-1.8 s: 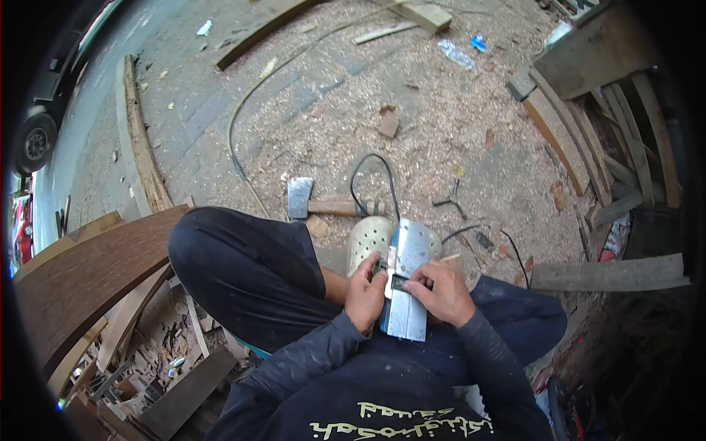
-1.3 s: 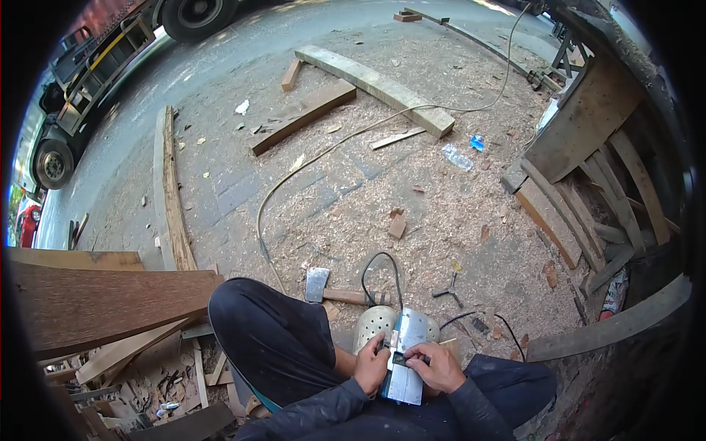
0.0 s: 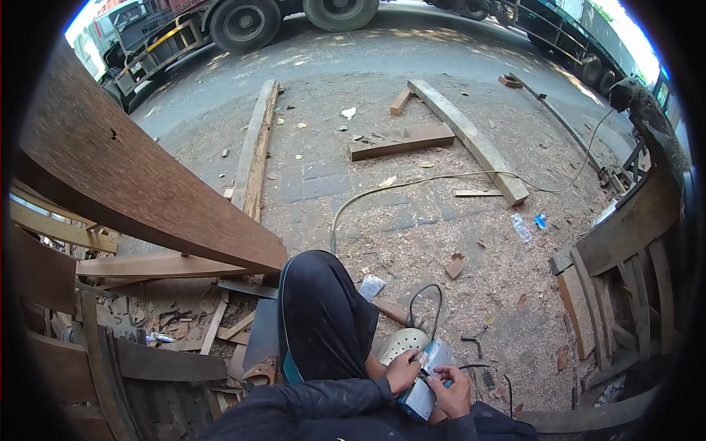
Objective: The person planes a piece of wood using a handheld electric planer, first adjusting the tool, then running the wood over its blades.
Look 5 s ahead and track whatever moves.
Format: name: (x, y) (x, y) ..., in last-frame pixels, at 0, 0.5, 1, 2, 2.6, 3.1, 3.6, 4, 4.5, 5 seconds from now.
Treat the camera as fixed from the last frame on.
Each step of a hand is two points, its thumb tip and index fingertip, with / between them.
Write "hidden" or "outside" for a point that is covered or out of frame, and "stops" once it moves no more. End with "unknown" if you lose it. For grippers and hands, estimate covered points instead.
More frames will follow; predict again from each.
right hand: (431, 382)/(435, 370) (431, 382)/(434, 371) (430, 381)/(433, 371) (430, 382)/(432, 372) (432, 380)/(433, 369) (433, 382)/(433, 368) (436, 380)/(436, 368) (434, 383)/(434, 371) (437, 379)/(438, 368) (452, 367)/(453, 359)

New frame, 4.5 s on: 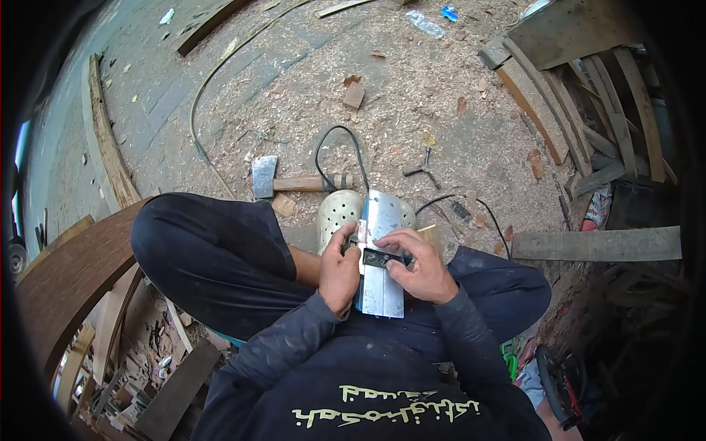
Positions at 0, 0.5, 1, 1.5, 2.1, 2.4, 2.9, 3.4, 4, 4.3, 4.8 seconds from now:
left hand: (356, 249)/(357, 225) (358, 251)/(361, 227) (355, 249)/(357, 227) (353, 240)/(354, 226) (359, 251)/(349, 222) (258, 302)/(247, 257) (139, 335)/(135, 320) (168, 343)/(165, 334) (233, 379)/(236, 379) (255, 379)/(254, 378) (252, 375)/(252, 376)
right hand: (390, 261)/(383, 245) (404, 231)/(400, 218) (416, 184)/(419, 177) (497, 221)/(493, 218) (515, 269)/(518, 268) (495, 262)/(502, 261) (506, 248)/(510, 251) (496, 253)/(504, 260) (500, 248)/(512, 255) (500, 248)/(513, 255) (496, 253)/(508, 259)

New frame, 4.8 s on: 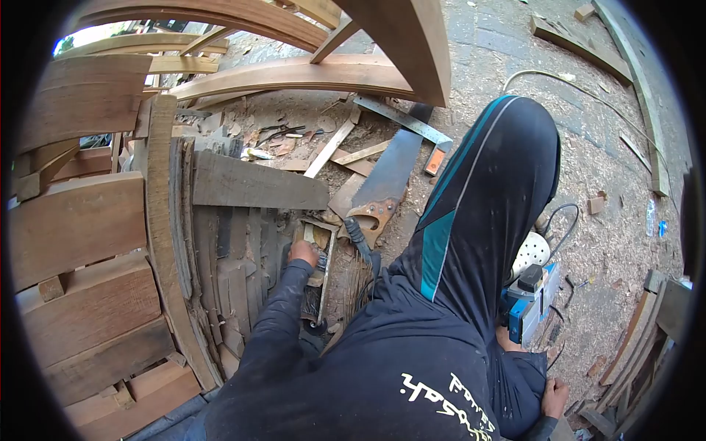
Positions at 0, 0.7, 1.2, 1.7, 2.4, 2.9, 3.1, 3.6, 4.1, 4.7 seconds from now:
flat metal planer blade: (555, 331) (555, 331) (555, 331) (555, 331) (555, 331) hidden hidden hidden (594, 331) (511, 437)
thin metal nail: hidden (567, 328) (542, 336) (540, 325) (553, 325) hidden hidden hidden hidden hidden
left hand: (316, 250)/(313, 250) (565, 323)/(577, 315) (544, 329)/(553, 319) (537, 278)/(537, 266) (534, 278)/(536, 267) stops
right hand: (552, 378)/(549, 389) (552, 357)/(569, 347) (542, 342)/(545, 341) (541, 336)/(539, 339) (555, 335)/(552, 336) (564, 333)/(561, 334) (558, 338)/(562, 338) (553, 336)/(557, 337) (597, 340)/(597, 337) (516, 440)/outside

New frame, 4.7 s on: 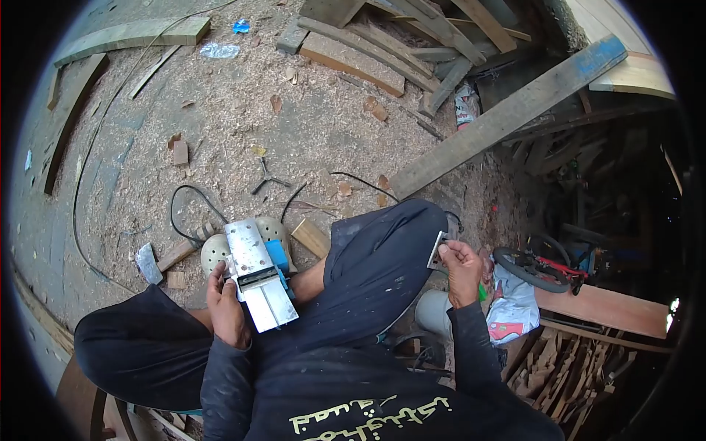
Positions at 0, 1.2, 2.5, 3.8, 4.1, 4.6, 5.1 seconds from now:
blue and silver electric planer: (259, 275) (257, 274) (244, 278) (257, 275) stops
flat metal planer blade: (438, 250) (438, 262) (246, 275) (257, 281) stops
left hand: (231, 282)/(226, 261) (230, 281)/(223, 261) (230, 281)/(233, 274) (233, 284)/(221, 271) stops
right hand: (442, 248)/(445, 243) (447, 261)/(447, 255) (280, 255)/(273, 241) (288, 278)/(276, 271) stops

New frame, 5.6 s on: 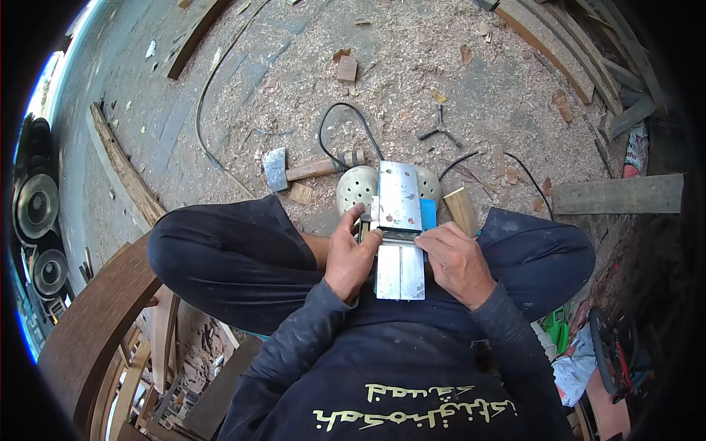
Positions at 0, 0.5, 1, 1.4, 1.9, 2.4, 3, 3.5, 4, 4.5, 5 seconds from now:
flat metal planer blade: (398, 240) (398, 240) (404, 241) (403, 240) (409, 235) (412, 234) (407, 238) (407, 238) (406, 239) (406, 238) (389, 236)
left hand: (379, 231)/(364, 207) (380, 233)/(364, 208) (392, 236)/(367, 204) (395, 239)/(369, 199) (401, 235)/(367, 191) (403, 233)/(365, 188) (398, 238)/(367, 193) (397, 236)/(367, 193) (397, 238)/(368, 195) (397, 236)/(368, 195) (376, 235)/(360, 208)
right hand: (433, 251)/(422, 240) (432, 255)/(421, 243) (432, 257)/(421, 244) (420, 240)/(416, 234) (415, 246)/(419, 240) (414, 244)/(418, 235) (415, 245)/(418, 238) (416, 244)/(418, 235) (417, 243)/(416, 236) (416, 243)/(416, 239) (403, 239)/(397, 231)

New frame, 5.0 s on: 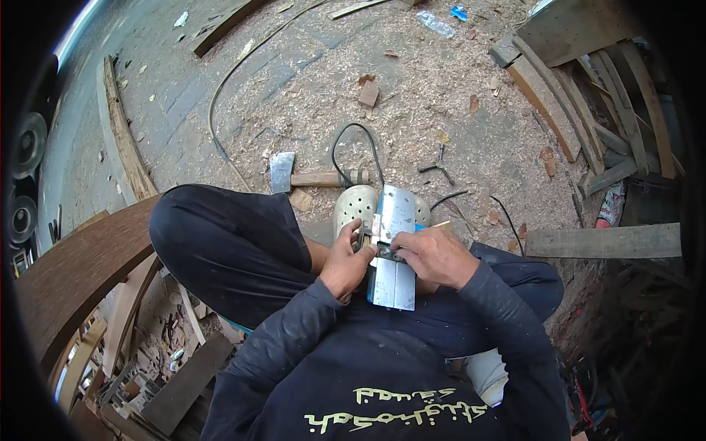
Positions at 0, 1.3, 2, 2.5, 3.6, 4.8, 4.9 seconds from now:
left hand: (374, 248)/(360, 223) (370, 246)/(362, 221) (371, 247)/(363, 221) (370, 244)/(363, 223) (365, 228)/(362, 222) (369, 235)/(362, 224) (369, 235)/(362, 224)
right hand: (404, 254)/(398, 247) (393, 255)/(387, 243) (389, 252)/(386, 247) (391, 251)/(393, 247) (408, 295)/(413, 281) (461, 214)/(458, 211) (458, 214)/(456, 211)

